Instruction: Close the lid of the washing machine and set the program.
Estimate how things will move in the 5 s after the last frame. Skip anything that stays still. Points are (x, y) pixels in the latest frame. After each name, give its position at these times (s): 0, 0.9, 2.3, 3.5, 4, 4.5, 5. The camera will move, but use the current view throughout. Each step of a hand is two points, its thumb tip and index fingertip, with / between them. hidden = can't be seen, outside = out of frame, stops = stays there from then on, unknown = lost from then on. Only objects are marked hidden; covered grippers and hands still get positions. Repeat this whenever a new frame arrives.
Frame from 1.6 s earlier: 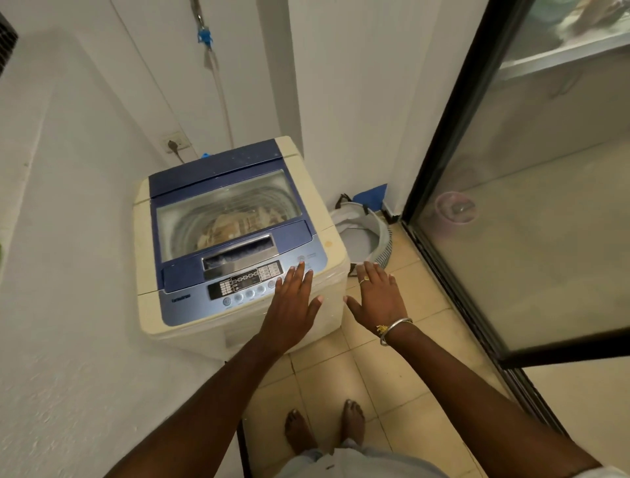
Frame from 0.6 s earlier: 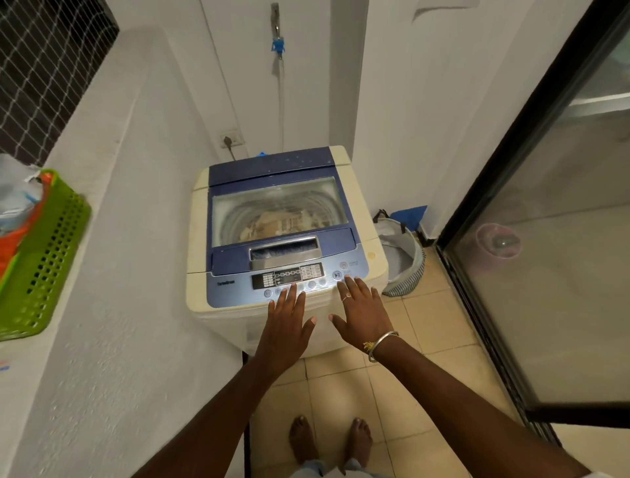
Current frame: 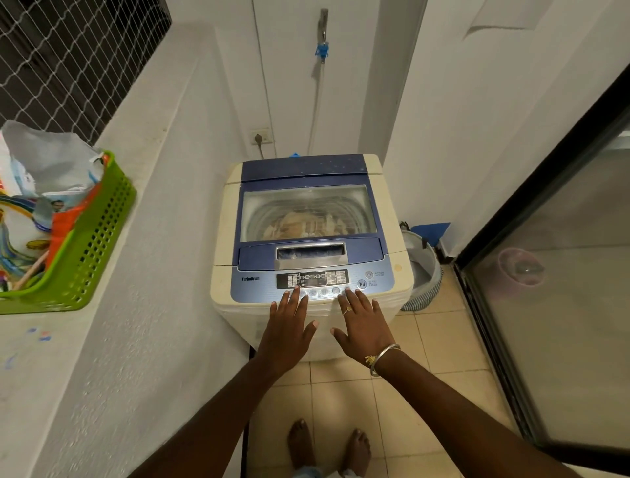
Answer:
left hand: (315, 324)/(305, 300) (309, 321)/(299, 294) (306, 327)/(296, 301) (305, 339)/(294, 312) (303, 336)/(291, 308) (298, 327)/(287, 300) (292, 330)/(285, 304)
right hand: (332, 327)/(341, 292) (343, 308)/(362, 279) (346, 325)/(356, 298) (324, 348)/(333, 318) (315, 345)/(323, 313) (297, 334)/(304, 300) (295, 340)/(301, 306)

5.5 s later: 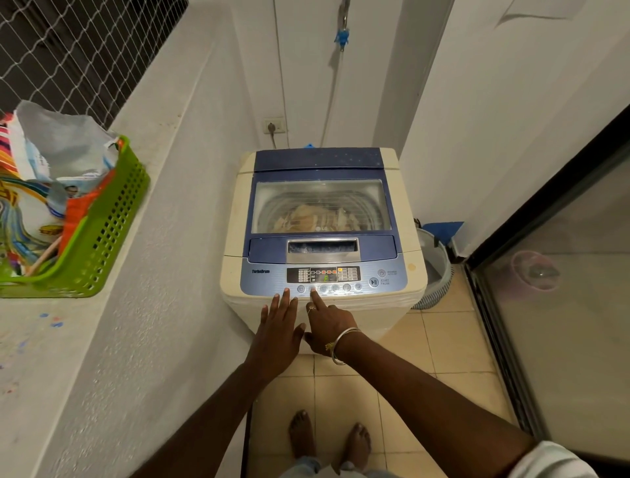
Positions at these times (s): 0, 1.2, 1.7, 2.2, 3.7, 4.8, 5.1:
left hand: (302, 328)/(295, 301) (301, 316)/(295, 293) (301, 322)/(295, 302) (313, 333)/(306, 309) (323, 334)/(315, 306) (321, 326)/(313, 301) (321, 324)/(313, 297)
right hand: (305, 333)/(311, 303) (302, 320)/(309, 293) (317, 343)/(318, 313) (324, 344)/(329, 311) (335, 345)/(343, 312) (343, 322)/(357, 294) (347, 317)/(363, 290)

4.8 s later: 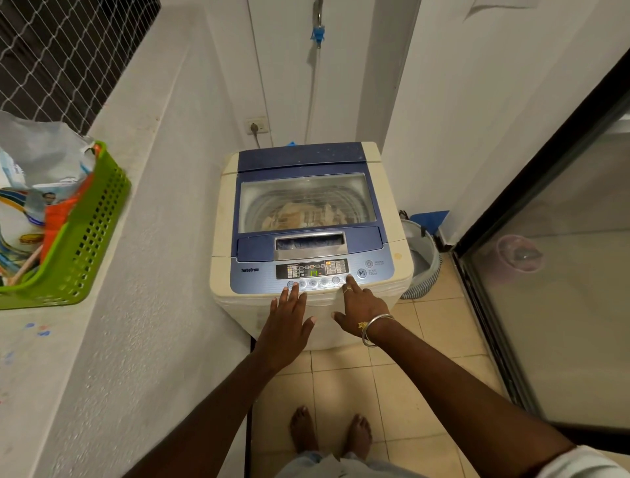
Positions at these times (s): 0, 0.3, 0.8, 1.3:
right hand: (334, 314)/(345, 285) (337, 308)/(352, 281) (335, 301)/(353, 277) (344, 293)/(356, 277)

